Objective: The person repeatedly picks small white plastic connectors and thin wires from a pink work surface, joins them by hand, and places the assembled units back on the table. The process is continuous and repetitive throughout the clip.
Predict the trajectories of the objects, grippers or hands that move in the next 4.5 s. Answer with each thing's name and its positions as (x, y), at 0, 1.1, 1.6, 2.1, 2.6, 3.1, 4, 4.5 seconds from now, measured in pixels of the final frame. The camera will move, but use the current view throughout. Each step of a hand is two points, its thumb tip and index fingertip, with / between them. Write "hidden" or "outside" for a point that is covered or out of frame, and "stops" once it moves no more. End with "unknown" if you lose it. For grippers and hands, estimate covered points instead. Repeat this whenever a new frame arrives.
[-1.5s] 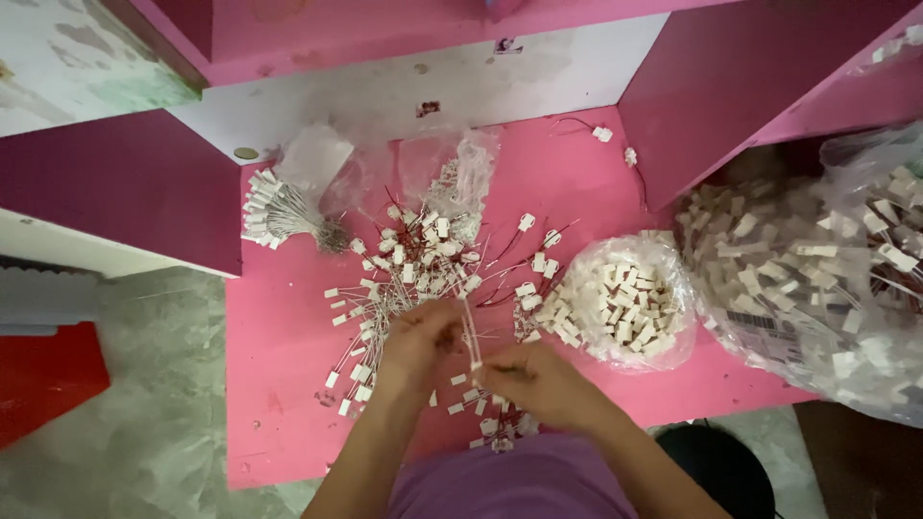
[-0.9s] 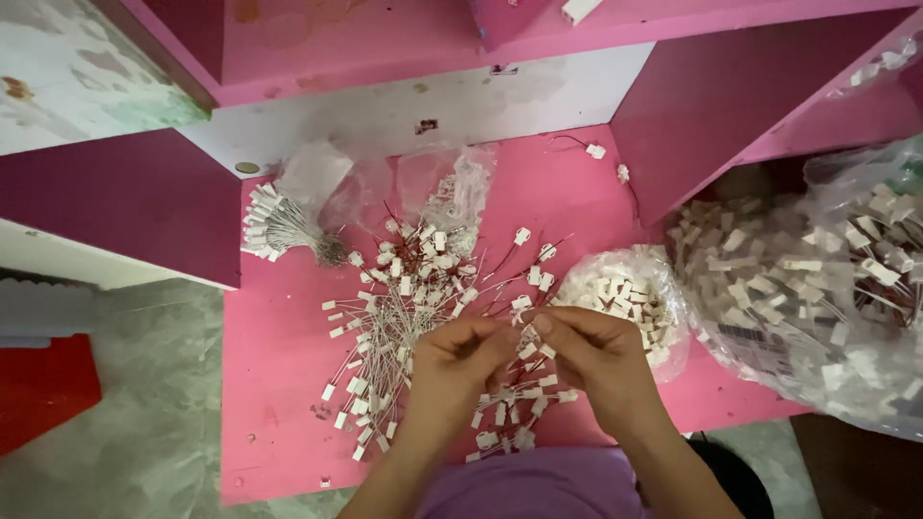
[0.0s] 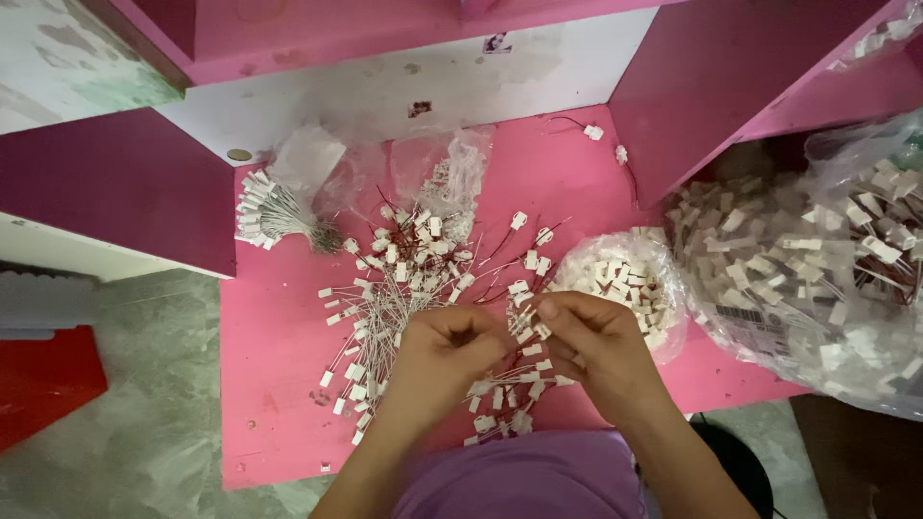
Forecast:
white connector with white wires: (512, 343) (498, 363) (527, 351) (513, 366) (521, 344) (525, 344) (527, 352) (519, 352)
left hand: (502, 342)/(508, 348) (510, 333)/(527, 348) (525, 360)/(525, 349) (535, 356)/(529, 341) (518, 350)/(512, 350) (520, 342)/(514, 345) (518, 325)/(510, 318) (533, 326)/(532, 309)
right hand: (549, 304)/(533, 311) (544, 302)/(531, 315) (571, 308)/(552, 303) (572, 313)/(553, 305) (535, 322)/(523, 316) (544, 319)/(528, 324) (561, 329)/(550, 336) (550, 325)/(538, 333)

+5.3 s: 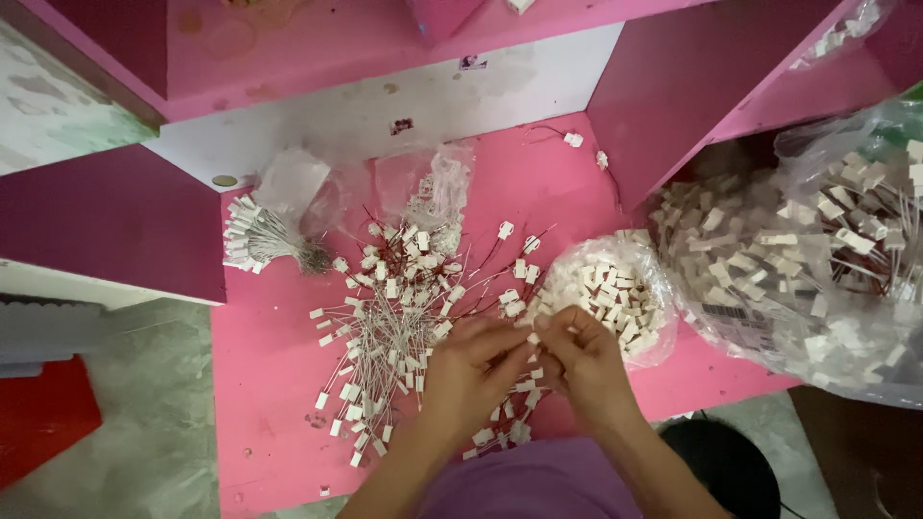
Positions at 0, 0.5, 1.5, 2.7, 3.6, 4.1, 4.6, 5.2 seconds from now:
white connector with white wires: (525, 353) (549, 389) hidden hidden hidden hidden hidden hidden
white connector with red wires: (505, 231) (505, 231) (518, 328) (525, 339) (515, 352) (513, 353) (508, 357) (505, 356)
white plastic connector housing: hidden hidden hidden hidden hidden (540, 342) (524, 351) (517, 353)
left hand: (526, 350)/(526, 332) (494, 292)/(489, 289) (511, 325)/(512, 320) (521, 352)/(534, 364) (496, 370)/(500, 388) (495, 372)/(498, 393) (493, 366)/(497, 387) (494, 362)/(501, 384)
right hand: (544, 321)/(551, 340) (578, 369)/(573, 375) (530, 333)/(521, 335) (536, 324)/(528, 335) (543, 354)/(532, 341) (553, 352)/(539, 329) (534, 354)/(519, 340) (523, 359)/(507, 339)

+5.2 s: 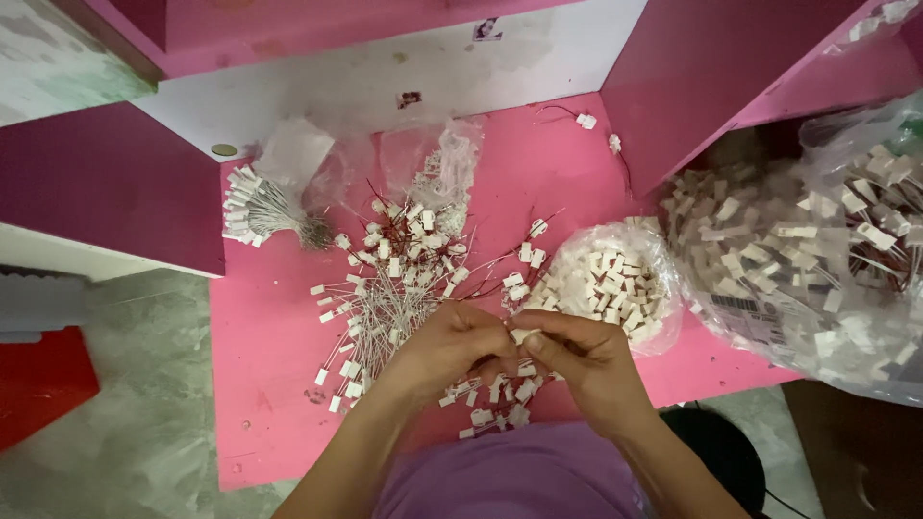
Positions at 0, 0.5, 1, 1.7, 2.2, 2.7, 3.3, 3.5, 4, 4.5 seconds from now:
white connector with red wires: (516, 339) (568, 324) (551, 336) (539, 332) (538, 323) (540, 327) (525, 339) (568, 333) (525, 354) (463, 357)
white connector with white wires: (320, 376) (320, 376) (320, 376) (320, 376) (320, 376) (320, 376) (320, 376) (321, 382) (326, 390) (441, 320)
left hand: (504, 344)/(510, 367) (480, 315)/(489, 311) (509, 316)/(506, 308) (534, 332)/(540, 314) (532, 341)/(525, 316) (533, 343)/(527, 324) (444, 330)/(458, 317) (323, 345)/(319, 349) (325, 372)/(336, 367) (443, 345)/(449, 336)
right hand: (533, 342)/(517, 321) (579, 316)/(568, 321) (559, 333)/(547, 340) (548, 330)/(536, 336) (562, 318)/(553, 318) (556, 321)/(547, 321) (540, 328)/(528, 330) (575, 318)/(564, 321) (517, 329)/(516, 354) (460, 366)/(454, 373)

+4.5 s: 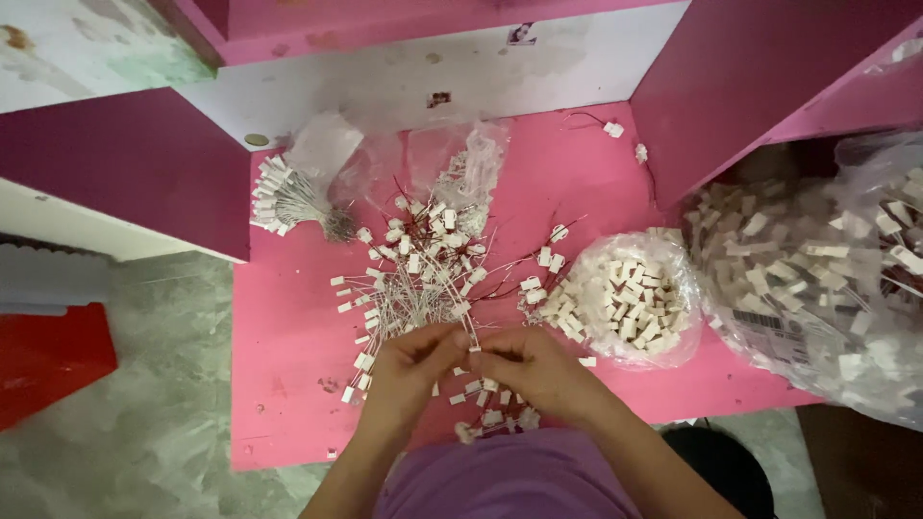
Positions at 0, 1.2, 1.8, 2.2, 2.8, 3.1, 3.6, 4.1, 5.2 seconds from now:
white connector with red wires: (477, 353) (538, 325) (542, 328) (532, 332) (560, 340) (572, 352) (554, 333) (540, 308) (544, 353)
white connector with white wires: (461, 313) (525, 336) (526, 343) (528, 342) (509, 346) hidden hidden hidden hidden
left hand: (459, 340)/(465, 331) (520, 340)/(530, 346) (513, 351)/(513, 366) (521, 343)/(516, 357) (500, 310)/(498, 316) (508, 307)/(511, 298) (511, 305)/(518, 294) (529, 298)/(531, 283) (542, 353)/(541, 338)
right hand: (475, 362)/(467, 368) (546, 312)/(536, 314) (560, 300)/(545, 320) (537, 314)/(526, 315) (564, 317)/(555, 341) (577, 332)/(568, 354) (554, 322)/(545, 332) (548, 294)/(538, 301) (549, 334)/(551, 350)

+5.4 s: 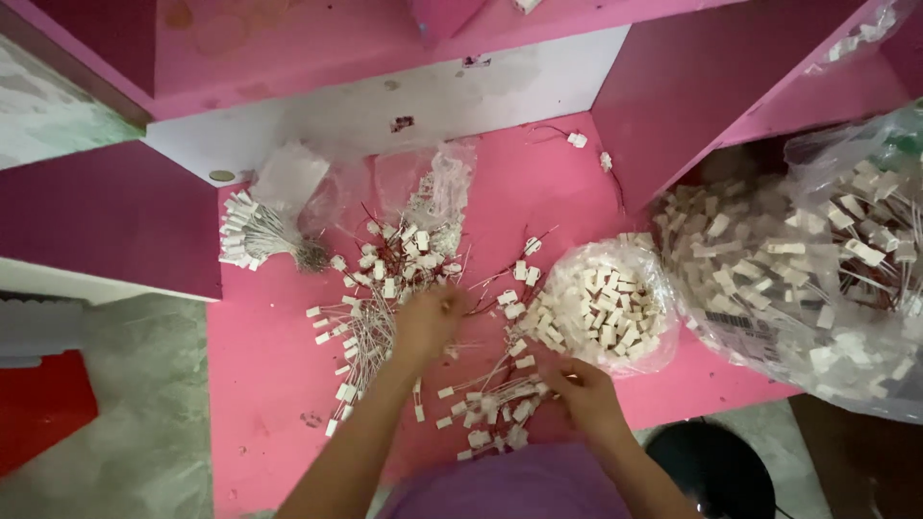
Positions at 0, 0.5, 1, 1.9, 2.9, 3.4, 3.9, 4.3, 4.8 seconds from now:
white connector with red wires: hidden (474, 315) (504, 345) (530, 335) (525, 334) (511, 340) (512, 344) (509, 347) (517, 346)
white plastic connector housing: hidden hidden (543, 385) hidden (540, 319) (538, 325) (539, 337) (549, 335) (538, 334)
left hand: (460, 305)/(466, 300) (477, 294)/(476, 291) (492, 306)/(491, 307) (527, 341)/(531, 345) (521, 339)/(526, 343) (497, 350)/(496, 356) (497, 359)/(493, 364) (502, 365)/(495, 369) (510, 362)/(500, 369)
right hand: (547, 370)/(545, 372) (555, 359)/(567, 357) (513, 347)/(504, 348) (555, 327)/(543, 312) (553, 324)/(525, 319) (548, 342)/(530, 306) (548, 350)/(532, 325) (559, 331)/(551, 310) (556, 326)/(535, 317)

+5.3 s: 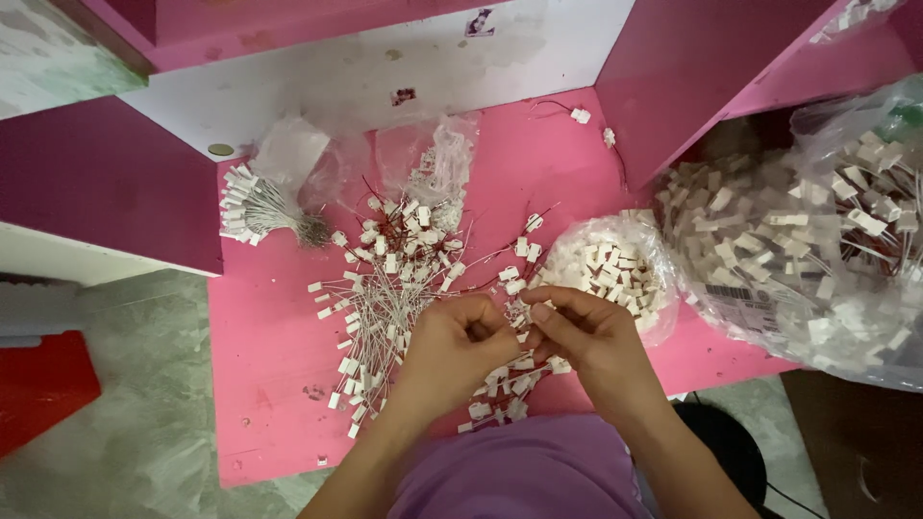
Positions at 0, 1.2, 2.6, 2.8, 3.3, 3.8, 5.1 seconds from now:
white connector with red wires: (521, 323) (519, 317) (561, 338) (554, 336) (529, 330) (527, 333) (513, 324)
left hand: (519, 338)/(499, 348) (515, 334)/(504, 343) (490, 309)/(487, 295) (484, 314)/(482, 303) (462, 293)/(460, 285) (480, 303)/(473, 294) (504, 327)/(504, 309)
right hand: (541, 312)/(524, 301) (539, 313)/(520, 303) (567, 325)/(557, 335) (559, 322)/(548, 329) (540, 315)/(527, 321) (531, 318)/(520, 324) (524, 314)/(515, 323)

